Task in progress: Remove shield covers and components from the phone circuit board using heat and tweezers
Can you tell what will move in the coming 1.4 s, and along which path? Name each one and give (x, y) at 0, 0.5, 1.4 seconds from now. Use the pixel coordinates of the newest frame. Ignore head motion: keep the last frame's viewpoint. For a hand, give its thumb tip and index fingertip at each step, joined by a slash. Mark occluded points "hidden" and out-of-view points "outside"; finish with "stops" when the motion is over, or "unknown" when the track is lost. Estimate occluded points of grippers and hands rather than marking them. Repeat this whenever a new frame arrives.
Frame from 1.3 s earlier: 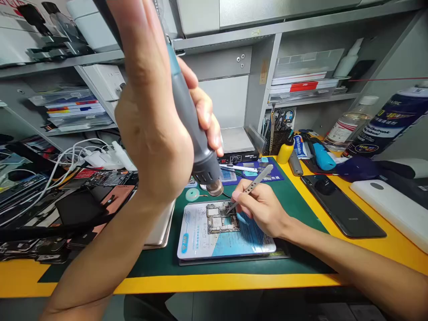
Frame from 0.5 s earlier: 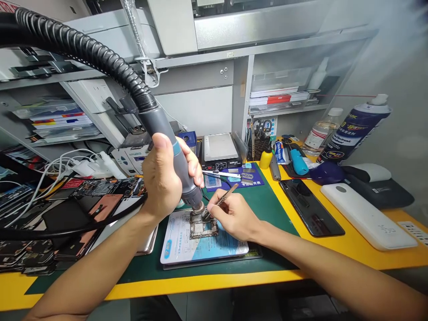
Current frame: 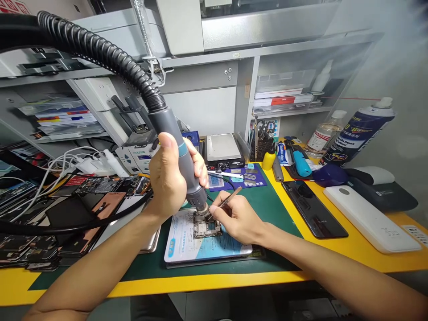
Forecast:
gray hot air gun: (179, 152) (158, 147) (153, 141)
metal tweezers: (225, 202) (234, 192) (236, 187)
left hand: (159, 126)/(192, 155) (113, 114)/(179, 149) (111, 112)/(176, 147)
right hand: (210, 209)/(214, 217) (217, 193)/(228, 205) (217, 187)/(229, 201)

